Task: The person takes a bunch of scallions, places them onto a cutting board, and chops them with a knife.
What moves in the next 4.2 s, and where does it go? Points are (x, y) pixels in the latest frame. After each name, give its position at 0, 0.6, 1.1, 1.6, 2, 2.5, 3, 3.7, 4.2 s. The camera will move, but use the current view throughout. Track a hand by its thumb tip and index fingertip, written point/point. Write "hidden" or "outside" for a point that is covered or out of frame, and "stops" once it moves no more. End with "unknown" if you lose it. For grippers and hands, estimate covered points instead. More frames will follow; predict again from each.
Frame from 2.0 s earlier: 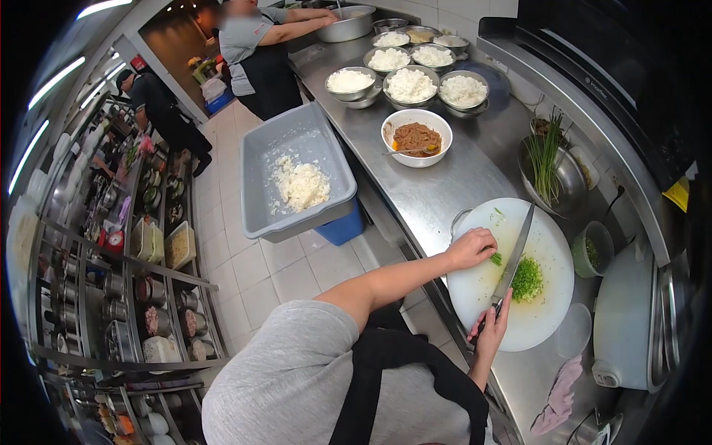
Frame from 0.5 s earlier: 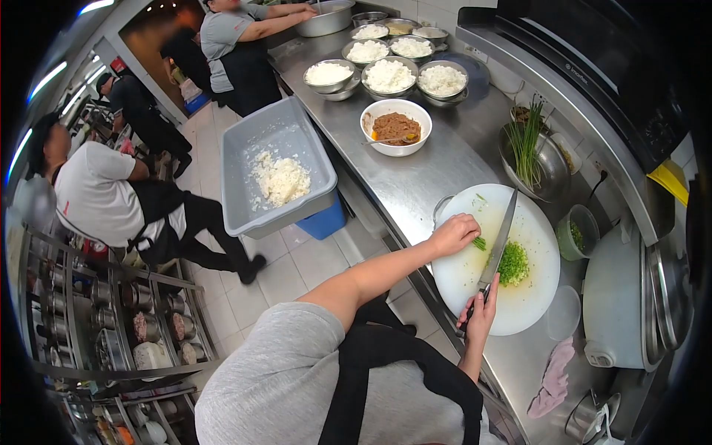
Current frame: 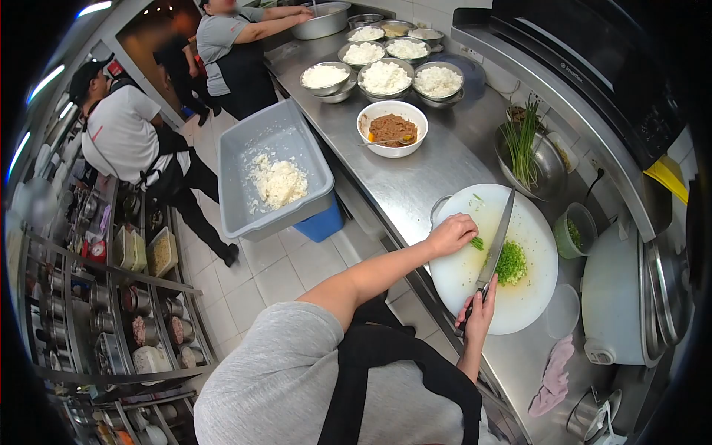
left hand: (474, 232)/(473, 231) (474, 231)/(473, 231) (474, 233)/(475, 231) (475, 246)/(479, 235) stops

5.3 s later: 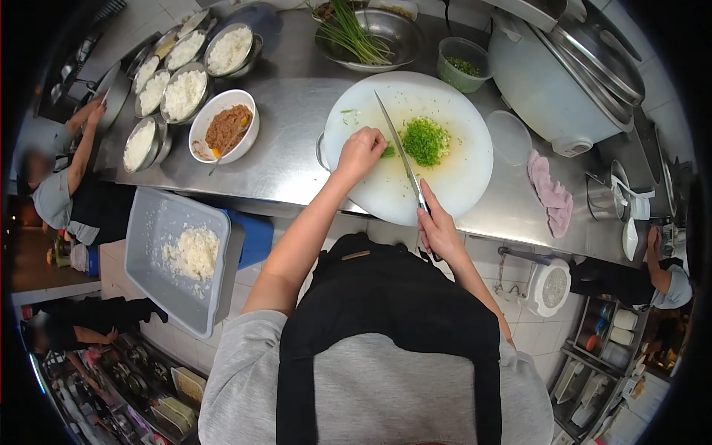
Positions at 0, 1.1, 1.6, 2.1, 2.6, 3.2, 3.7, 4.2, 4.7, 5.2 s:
black-handled chef's knife: (409, 175) (409, 169) (407, 168) (408, 169) (409, 169) (409, 174) (406, 174) (400, 166) (396, 161) (407, 159)
left hand: (383, 142)/(379, 141) (367, 126)/(366, 123) (377, 147)/(378, 144) (378, 139)/(375, 138) (341, 117)/(346, 111) (385, 155)/(383, 143) (386, 153)/(386, 147) stops

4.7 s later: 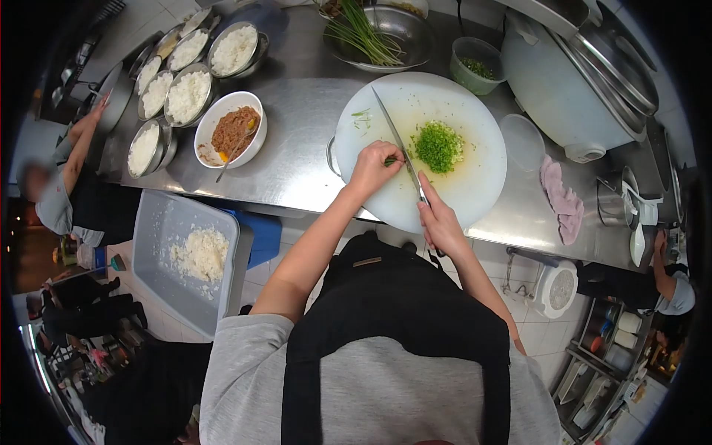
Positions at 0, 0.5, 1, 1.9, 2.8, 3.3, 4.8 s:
right hand: (420, 205)/(421, 175) (432, 201)/(434, 173) stops

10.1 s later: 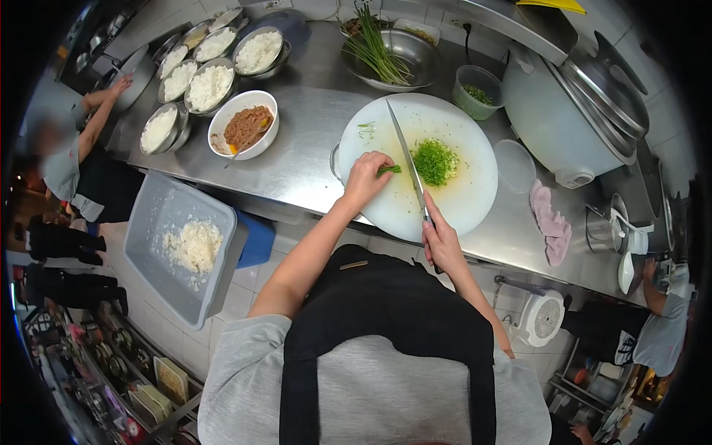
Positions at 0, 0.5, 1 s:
black-handled chef's knife: (415, 181) (406, 183) (398, 173)
right hand: (426, 221)/(425, 189) (417, 227)/(418, 195) (410, 214)/(412, 182)

